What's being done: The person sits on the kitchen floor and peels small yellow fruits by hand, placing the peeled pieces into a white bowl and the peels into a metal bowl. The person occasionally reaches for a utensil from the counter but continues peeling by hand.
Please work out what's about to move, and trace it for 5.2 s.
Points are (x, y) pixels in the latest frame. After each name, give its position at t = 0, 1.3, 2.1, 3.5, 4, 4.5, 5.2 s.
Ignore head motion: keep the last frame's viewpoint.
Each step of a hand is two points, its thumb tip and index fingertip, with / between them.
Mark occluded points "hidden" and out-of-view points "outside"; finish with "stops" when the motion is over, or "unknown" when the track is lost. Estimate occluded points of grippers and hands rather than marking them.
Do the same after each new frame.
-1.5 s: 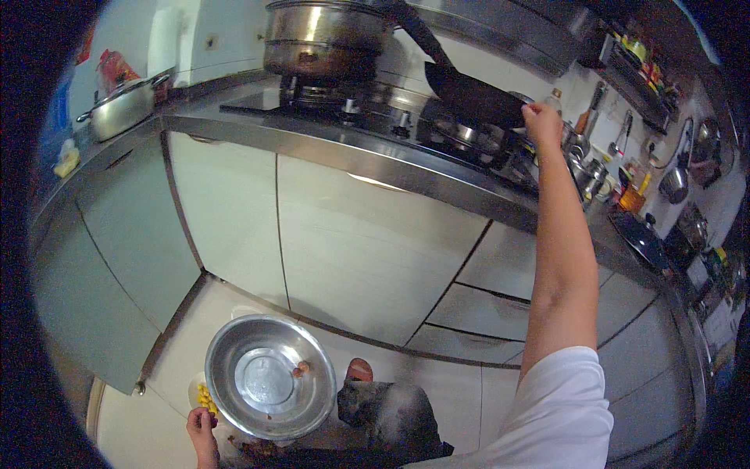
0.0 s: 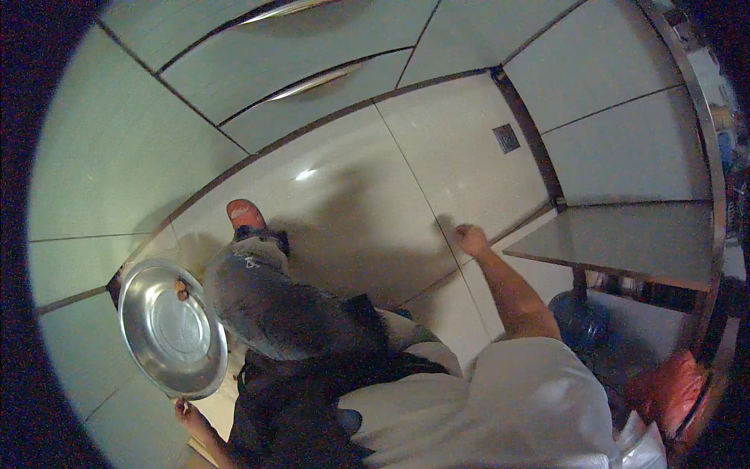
grey-green cabinet door: (627, 243) (639, 241) (638, 222) (619, 235) (619, 235) hidden hidden
yellow chestnut with brown skin: (180, 286) (180, 286) (180, 286) (180, 286) (180, 286) (180, 286) (171, 309)
left hand: (193, 410)/(182, 400) (158, 334)/(154, 325) (160, 337)/(153, 326) (265, 409)/(257, 405) (265, 393)/(256, 384) (217, 409)/(216, 409) (206, 410)/(199, 405)
right hand: (455, 233)/(456, 230) (501, 256)/(505, 253) (494, 242)/(501, 236) (382, 296)/(383, 289) (383, 294)/(386, 286) (201, 217)/(196, 208) (187, 278)/(189, 272)

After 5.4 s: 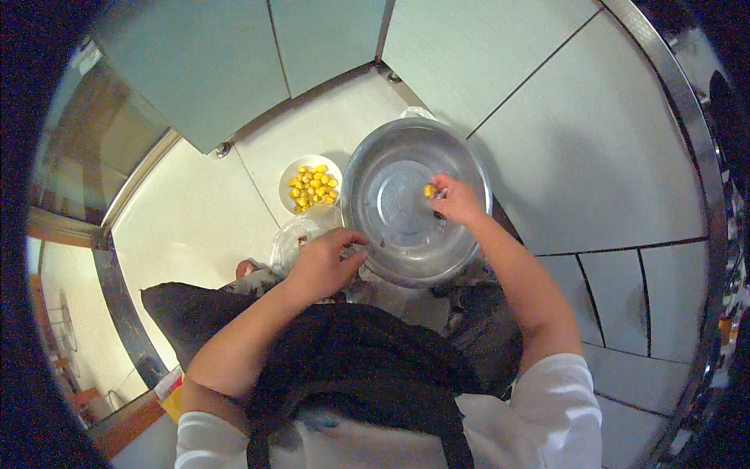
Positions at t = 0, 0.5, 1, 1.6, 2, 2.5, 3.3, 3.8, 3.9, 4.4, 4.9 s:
yellow chestnut with brown skin: (431, 191) (364, 220) (354, 221) (344, 229) (336, 229) (332, 233) (332, 240) (331, 234) (332, 234) (334, 236) (315, 223)
left hand: (362, 256)/(361, 241) (357, 220)/(364, 205) (352, 232)/(354, 208) (347, 241)/(348, 215) (339, 241)/(340, 215) (339, 248)/(341, 222) (329, 246)/(336, 220) (331, 246)/(332, 219) (331, 247)/(333, 220) (335, 250)/(336, 223) (305, 228)/(311, 201)
right hand: (431, 201)/(431, 187) (374, 235)/(375, 206) (373, 228)/(376, 220) (365, 230)/(367, 225) (356, 232)/(358, 225) (349, 240)/(352, 229) (366, 215)/(366, 213) (350, 236)/(351, 227) (349, 237)/(353, 228) (349, 236)/(354, 230) (346, 254)/(347, 249)

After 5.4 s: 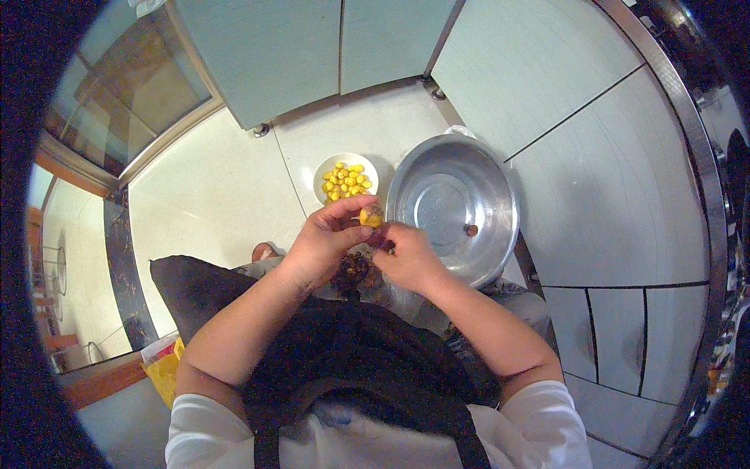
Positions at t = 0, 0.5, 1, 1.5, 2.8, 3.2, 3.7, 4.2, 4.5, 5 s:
yellow chestnut with brown skin: (371, 217) (378, 231) (378, 233) (380, 237) (380, 240) (369, 218) (377, 227) stops
left hand: (370, 230)/(373, 201) (377, 244)/(381, 224) (378, 247)/(382, 228) (374, 248)/(385, 225) (373, 251)/(381, 229) (361, 229)/(371, 205) (371, 241)/(377, 219) stops
right hand: (375, 244)/(377, 241) (397, 235)/(400, 229) (396, 235)/(400, 231) (409, 225)/(406, 224) (396, 238)/(397, 235) (396, 237)/(398, 237) (391, 236)/(396, 230) (393, 239)/(396, 235) (393, 240)/(396, 237) (402, 232)/(405, 229)

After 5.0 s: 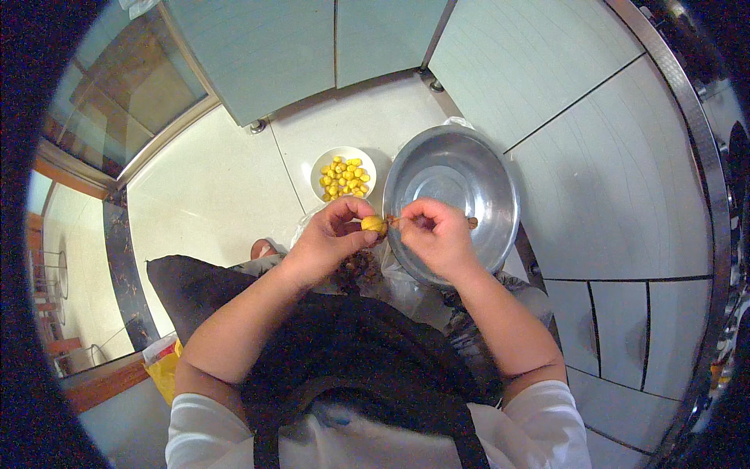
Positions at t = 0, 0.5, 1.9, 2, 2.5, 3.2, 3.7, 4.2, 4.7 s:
yellow chestnut with brown skin: (374, 225) (365, 213) (372, 215) (374, 220) (368, 213) (376, 223) (379, 227) (378, 231) (374, 226)
left hand: (372, 236)/(374, 216) (363, 227)/(364, 202) (360, 218)/(367, 201) (367, 227)/(371, 207) (361, 221)/(365, 204) (370, 230)/(372, 213) (374, 232)/(378, 218) (378, 240)/(382, 221) (365, 222)/(378, 213)
right hand: (400, 225)/(402, 222) (385, 235)/(388, 233) (394, 221)/(396, 221) (393, 221)/(396, 221) (400, 218)/(401, 216) (395, 222)/(399, 220) (392, 228)/(396, 222) (394, 229)/(398, 225) (408, 211)/(411, 209)

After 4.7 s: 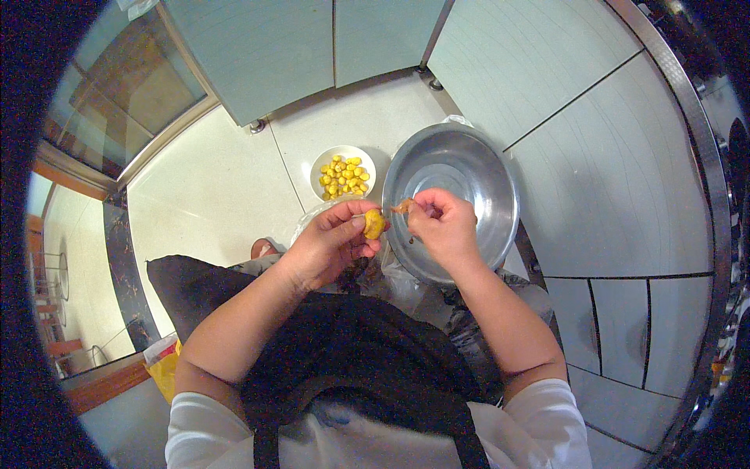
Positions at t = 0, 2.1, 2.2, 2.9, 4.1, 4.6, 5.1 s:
yellow chestnut with brown skin: (373, 224) (327, 175) (328, 175) hidden hidden hidden hidden
yellow chestnut with brown skin: (471, 220) (471, 220) (471, 220) (470, 219) (377, 216) (357, 216) (343, 219)
left hand: (364, 220)/(377, 210) (324, 175)/(320, 171) (325, 173)/(321, 169) (328, 169)/(323, 165) (368, 225)/(368, 203) (357, 225)/(358, 207) (336, 218)/(352, 201)
right hand: (407, 209)/(410, 207) (357, 259)/(361, 258) (358, 260)/(361, 259) (470, 227)/(476, 220) (385, 227)/(390, 220) (375, 227)/(377, 222) (388, 215)/(391, 212)

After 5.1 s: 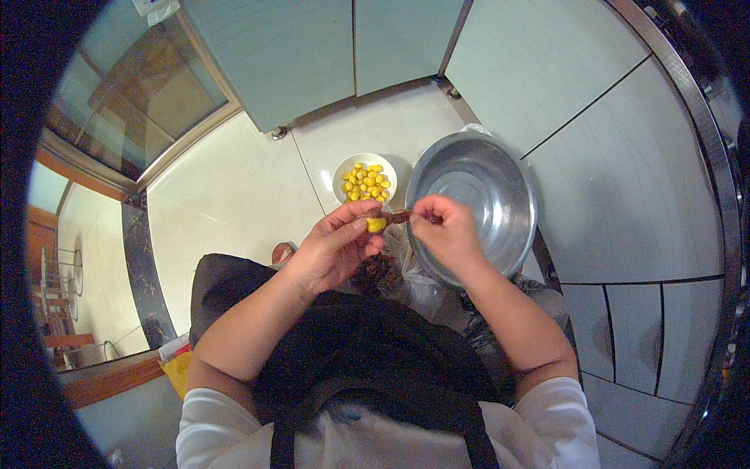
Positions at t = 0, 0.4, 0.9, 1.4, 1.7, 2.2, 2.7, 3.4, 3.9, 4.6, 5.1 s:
yellow chestnut with brown skin: (375, 220) (367, 219) (366, 218) (371, 222) (377, 228) (379, 231) (382, 232) (382, 234) (387, 243) (382, 233) (387, 234)
left hand: (364, 221)/(378, 205) (359, 221)/(373, 205) (357, 221)/(370, 202) (367, 227)/(372, 208) (379, 239)/(378, 221) (382, 244)/(380, 225) (384, 243)/(385, 226) (385, 245)/(385, 227) (383, 250)/(392, 230) (379, 238)/(386, 219) (383, 241)/(390, 227)
right hand: (412, 220)/(415, 217) (405, 227)/(407, 224) (388, 241)/(393, 238) (388, 238)/(387, 230) (397, 235)/(399, 229) (395, 240)/(400, 237) (401, 238)/(403, 234) (401, 240)/(405, 236) (412, 235)/(414, 231) (407, 230)/(409, 228) (403, 235)/(406, 229)

